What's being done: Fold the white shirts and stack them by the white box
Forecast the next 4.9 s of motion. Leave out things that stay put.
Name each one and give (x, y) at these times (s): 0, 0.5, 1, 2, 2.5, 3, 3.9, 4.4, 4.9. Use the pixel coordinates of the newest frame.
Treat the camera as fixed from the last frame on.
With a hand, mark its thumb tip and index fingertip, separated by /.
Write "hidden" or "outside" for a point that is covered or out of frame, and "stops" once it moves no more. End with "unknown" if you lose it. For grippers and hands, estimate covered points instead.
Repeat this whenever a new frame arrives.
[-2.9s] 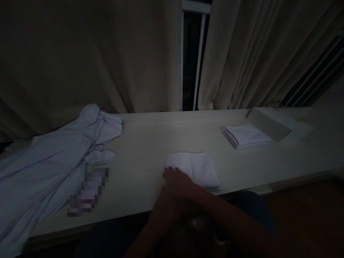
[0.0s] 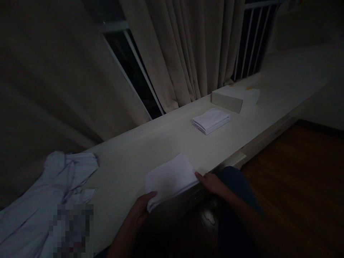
folded white shirt: (171, 180) (165, 193) (162, 200) (205, 114) (211, 112) stops
left hand: (159, 193)/(162, 193) (154, 206)/(157, 205) (150, 215)/(153, 206) (198, 123)/(193, 120) (203, 119)/(201, 120) (203, 118)/(196, 117) (206, 129)/(204, 121) (206, 127)/(206, 121) (203, 131)/(201, 123)
right hand: (194, 173)/(200, 184) (194, 174)/(191, 179) (185, 194)/(183, 189) (221, 112)/(218, 111) (223, 109)/(223, 107) (223, 110)/(225, 106) (227, 108)/(229, 110) (226, 111)/(227, 110) (226, 108)/(227, 107)

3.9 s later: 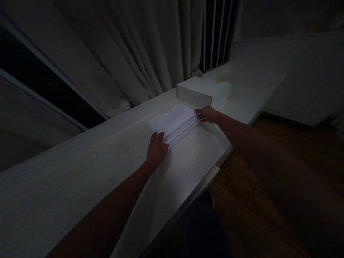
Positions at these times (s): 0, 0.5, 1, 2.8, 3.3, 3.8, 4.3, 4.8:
folded white shirt: (173, 120) (173, 120) (175, 120) (190, 115) stops
left hand: (168, 144)/(165, 133) (167, 142)/(166, 133) (162, 149)/(159, 137) unknown
right hand: (195, 110)/(198, 113) (195, 115)/(196, 113) (193, 112)/(195, 109) (112, 212)/(115, 198) (111, 211)/(115, 198) unknown

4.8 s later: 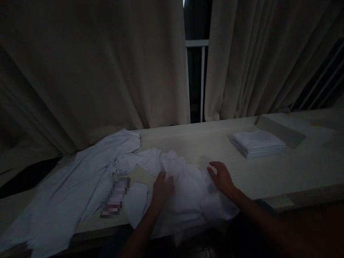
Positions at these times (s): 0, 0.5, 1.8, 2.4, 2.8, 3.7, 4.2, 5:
white long-sleeved collared shirt: (185, 195) (193, 198) (211, 195) (201, 191) (197, 150) (159, 130) (186, 174) (191, 175)
left hand: (173, 177)/(170, 177) (185, 183)/(184, 172) (168, 159)/(166, 152) unknown
right hand: (208, 171)/(207, 165) (218, 183)/(213, 180) (255, 133)/(246, 130) (273, 102)/(271, 108) outside unknown

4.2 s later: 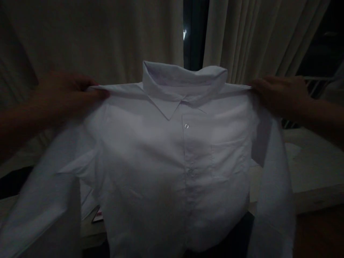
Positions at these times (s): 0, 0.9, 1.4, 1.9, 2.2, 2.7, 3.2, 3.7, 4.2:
white long-sleeved collared shirt: (177, 168) (182, 181) (181, 184) (181, 192) stops
left hand: (101, 87)/(89, 89) (176, 180)/(175, 172) (176, 205)/(175, 190) (180, 228)/(177, 205) (176, 183)/(171, 174) (177, 187)/(175, 185) (171, 182)/(170, 181) (170, 180)/(169, 180) (169, 179)/(165, 174)
right hand: (257, 91)/(254, 84) (202, 184)/(204, 174) (242, 180)/(241, 182) (219, 170)/(218, 168) (187, 185)/(187, 176) (188, 176)/(188, 170) (187, 176)/(185, 172) (183, 178)/(182, 168) (183, 178)/(184, 168)

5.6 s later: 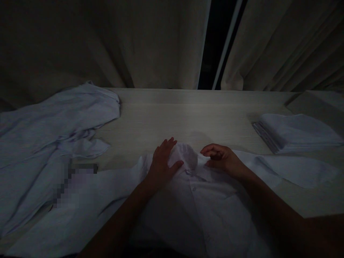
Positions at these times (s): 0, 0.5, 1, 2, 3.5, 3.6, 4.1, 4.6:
white long-sleeved collared shirt: (192, 204) (192, 211) (189, 210) (191, 209) (193, 197) (192, 194) (198, 196) (191, 196)
left hand: (181, 161)/(176, 143) (180, 168)/(187, 166) (175, 164)/(179, 162) (179, 161)/(181, 157) (139, 156)/(136, 157) (134, 151)/(131, 151) (143, 146)/(139, 144) (167, 163)/(160, 156)
right hand: (207, 165)/(203, 154) (201, 176)/(200, 166) (195, 177)/(197, 168) (213, 168)/(203, 160) (233, 150)/(238, 152) (243, 144)/(251, 148) (243, 145)/(249, 149) (228, 160)/(227, 153)

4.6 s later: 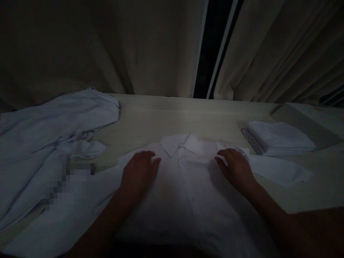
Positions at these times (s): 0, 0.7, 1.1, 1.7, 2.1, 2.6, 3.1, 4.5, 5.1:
white long-sleeved collared shirt: (188, 193) (188, 193) (188, 193) (188, 193) (180, 192) (174, 192) (173, 191) (182, 192) (178, 186)
left hand: (162, 163)/(156, 157) (177, 202)/(173, 172) (187, 190)/(181, 171) (176, 168)/(172, 155) (167, 166)/(161, 154) (154, 161)/(150, 150) (151, 159)/(145, 148) (184, 185)/(182, 166) (164, 148)/(163, 141)
right hand: (217, 161)/(217, 155) (210, 186)/(208, 169) (206, 167)/(208, 154) (187, 158)/(190, 147) (189, 151)/(190, 147) (171, 138)/(167, 138) (175, 130)/(171, 127) (183, 159)/(180, 149) (192, 153)/(191, 150)

